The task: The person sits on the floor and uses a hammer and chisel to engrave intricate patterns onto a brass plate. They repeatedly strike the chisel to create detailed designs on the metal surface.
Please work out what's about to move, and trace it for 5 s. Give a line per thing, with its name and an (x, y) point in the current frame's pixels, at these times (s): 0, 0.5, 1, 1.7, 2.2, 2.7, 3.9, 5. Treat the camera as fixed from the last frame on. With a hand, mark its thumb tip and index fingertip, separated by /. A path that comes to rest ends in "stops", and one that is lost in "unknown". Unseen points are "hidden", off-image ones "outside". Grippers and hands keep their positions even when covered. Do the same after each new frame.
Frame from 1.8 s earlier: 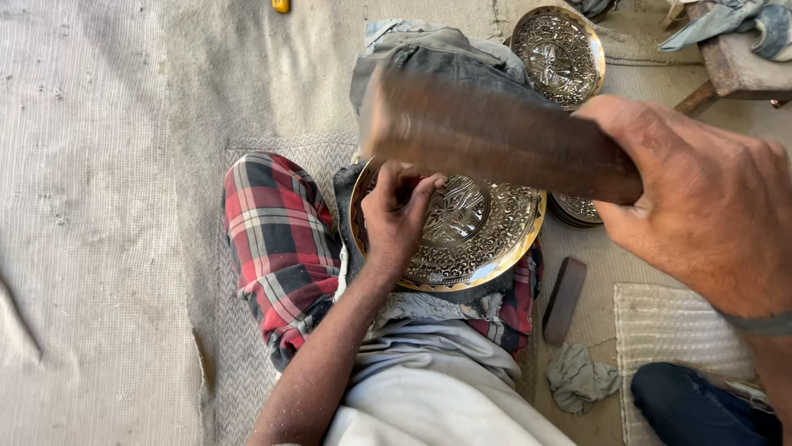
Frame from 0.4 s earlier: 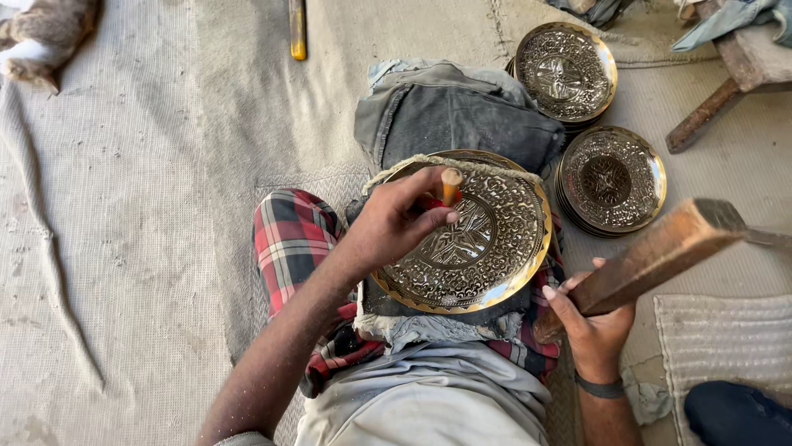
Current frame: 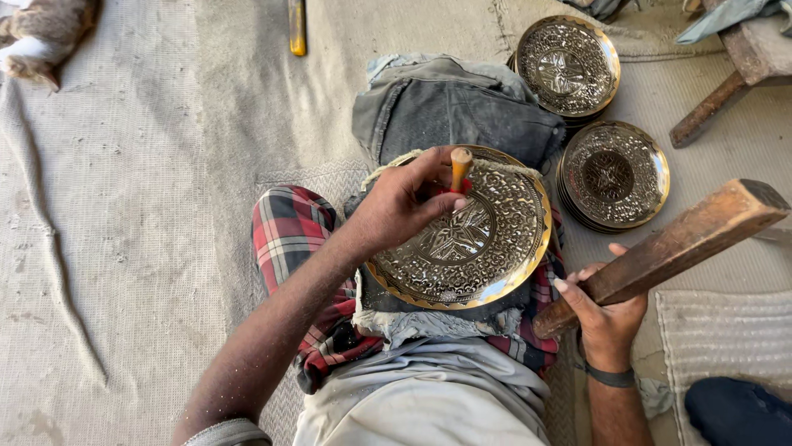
wooden striking stick: (643, 263) (605, 241) (636, 197) (579, 219) (576, 224) (627, 218) (627, 238) (648, 242)
orange-handled chisel: (459, 176) (466, 188) (467, 189) (471, 188) (473, 190) (473, 195) (476, 199) (462, 193)
left hand: (462, 205)/(463, 152) (463, 211)/(471, 170) (465, 211)/(474, 173) (467, 209)/(479, 170) (463, 214)/(482, 173) (466, 215)/(485, 178) (465, 213)/(491, 182) (452, 207)/(470, 174)
right hand: (562, 283)/(611, 250) (553, 282)/(584, 251) (586, 247)/(613, 194) (585, 265)/(610, 219) (578, 265)/(606, 225) (577, 272)/(603, 228) (563, 281)/(590, 251) (567, 270)/(602, 233)

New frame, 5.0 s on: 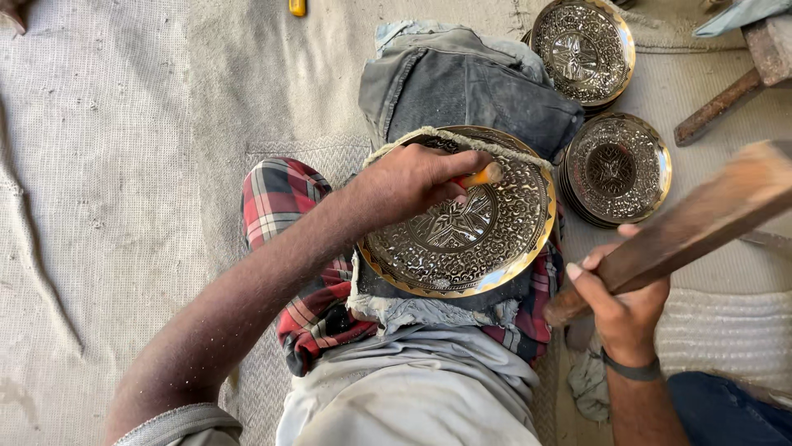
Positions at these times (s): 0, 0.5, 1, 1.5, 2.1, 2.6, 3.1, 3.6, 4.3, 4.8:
wooden striking stick: (662, 243) (596, 210) (589, 211) (681, 216) (581, 204) (587, 203) (641, 204) (583, 208) (569, 196) (604, 190)
right hand: (575, 265)/(615, 230) (571, 256)/(603, 229) (578, 262)/(608, 230) (594, 243)/(628, 221) (588, 252)/(616, 215) (586, 253)/(616, 210) (582, 247)/(611, 204) (568, 251)/(601, 210) (570, 247)/(600, 206) (572, 240)/(602, 199)

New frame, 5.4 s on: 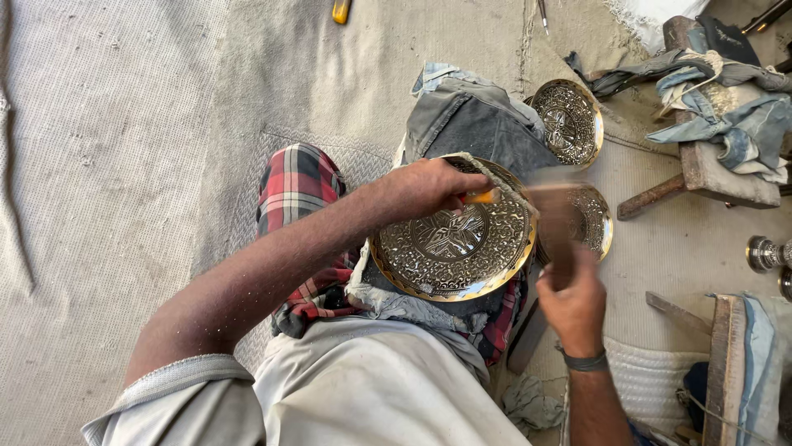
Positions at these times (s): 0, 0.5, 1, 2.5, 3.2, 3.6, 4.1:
wooden striking stick: (559, 235) (587, 243) (550, 241) (598, 252) (603, 248) (549, 238) (567, 225)
orange-handled chisel: (478, 198) (474, 199) (475, 199) (475, 195) (469, 195) (466, 196) (358, 124)
left hand: (463, 211)/(489, 185) (461, 207)/(487, 186) (465, 211)/(490, 188) (460, 206)/(483, 185) (453, 208)/(478, 185) (454, 207)/(479, 182) (378, 133)/(357, 105)
right hand: (542, 267)/(573, 242) (545, 268)/(571, 247) (531, 282)/(557, 251) (538, 272)/(557, 257) (543, 269)/(568, 242) (536, 277)/(556, 250) (523, 251)/(550, 228)

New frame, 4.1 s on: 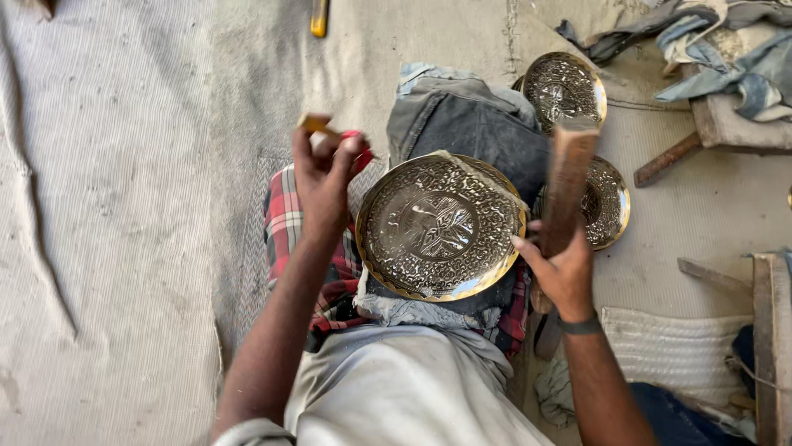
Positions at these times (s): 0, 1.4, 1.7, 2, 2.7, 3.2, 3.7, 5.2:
wooden striking stick: (562, 211) (563, 183) (537, 168) (575, 197) (598, 224) (566, 191) (575, 180) (599, 179)
orange-handled chisel: (334, 136) (415, 187) (425, 179) (441, 178) (467, 187) (445, 173) (449, 182) (460, 183)
left hand: (355, 143)/(331, 118) (434, 193)/(426, 167) (436, 192)/(425, 158) (443, 190)/(437, 151) (460, 203)/(478, 170) (447, 195)/(442, 156) (453, 200)/(453, 163) (458, 204)/(457, 167)
right hand: (519, 243)/(546, 216) (570, 191)/(569, 134) (571, 195)/(560, 142) (579, 221)/(575, 157) (555, 255)/(584, 216) (567, 234)/(591, 176) (585, 219)/(592, 163) (576, 224)/(596, 179)

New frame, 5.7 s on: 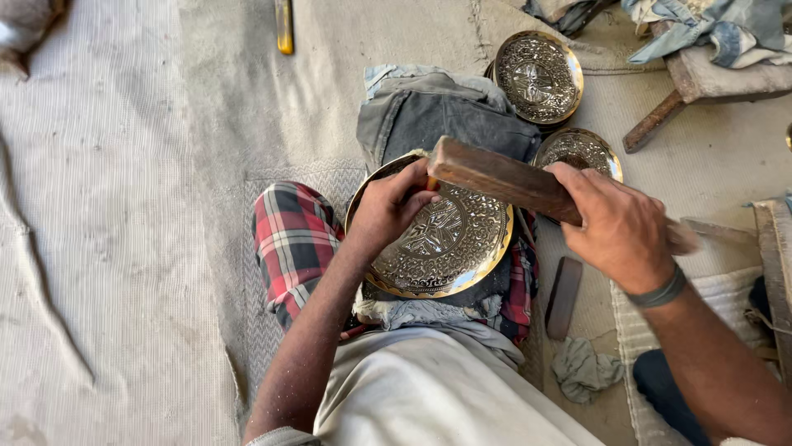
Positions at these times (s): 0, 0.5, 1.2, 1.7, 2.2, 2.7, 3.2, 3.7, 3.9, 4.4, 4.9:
wooden striking stick: (544, 192) (544, 191) (564, 183) (521, 202) (524, 222) (590, 152) (557, 167) (520, 147) (508, 155) (524, 161) (525, 164)
orange-handled chisel: (432, 183) (435, 189) (435, 185) (323, 164) (398, 171) (421, 175) (416, 177) (409, 175) (410, 178) (411, 180) (410, 185)
left hand: (436, 199)/(431, 161) (439, 203)/(437, 168) (441, 204)/(435, 167) (336, 162)/(305, 147) (416, 186)/(399, 159) (427, 191)/(419, 155) (424, 192)/(418, 160) (421, 191)/(408, 158) (422, 192)/(408, 160) (420, 197)/(409, 168) (422, 201)/(411, 172)
right hand: (567, 210)/(560, 160) (567, 216)/(565, 164) (554, 217)/(568, 165) (501, 240)/(525, 204) (500, 274)/(522, 236) (553, 191)/(578, 134) (564, 187)/(554, 126) (561, 184)/(548, 122) (558, 186)/(535, 127) (551, 185)/(537, 127) (557, 180)/(537, 135)

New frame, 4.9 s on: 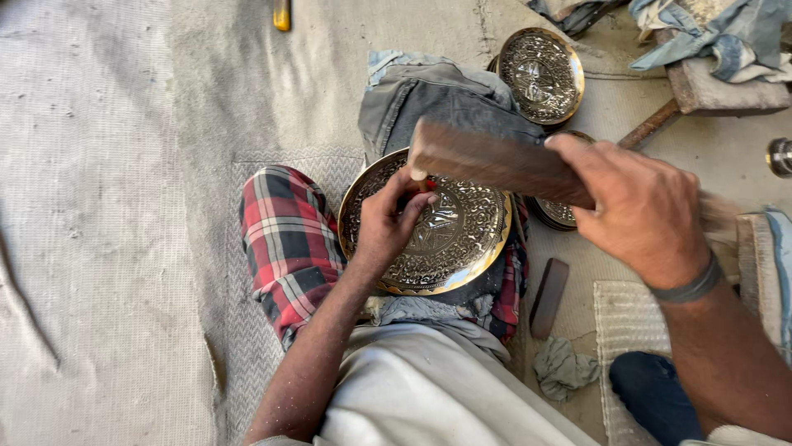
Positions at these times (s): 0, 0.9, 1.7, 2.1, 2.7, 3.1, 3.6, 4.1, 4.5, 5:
wooden striking stick: (544, 171) (537, 165) (599, 250) (546, 235) (555, 226) (595, 194) (563, 199) (552, 217) (608, 188) (646, 179)
orange-handled chisel: (421, 181) (426, 185) (422, 187) (456, 191) (455, 196) (457, 191) stops
left hand: (431, 199)/(423, 168) (433, 207)/(423, 175) (434, 208)/(420, 175) (455, 214)/(461, 177) (455, 215)/(462, 183) (456, 214)/(464, 177) (455, 212)/(462, 175) (452, 211)/(459, 175) stops
right hand: (575, 189)/(562, 143) (565, 203)/(557, 153) (533, 263)/(571, 236) (538, 266)/(563, 238) (559, 249)/(576, 195) (558, 239)/(581, 205) (564, 239)/(585, 199) (566, 241)/(592, 193) (559, 239)/(580, 204) (569, 230)/(591, 199)

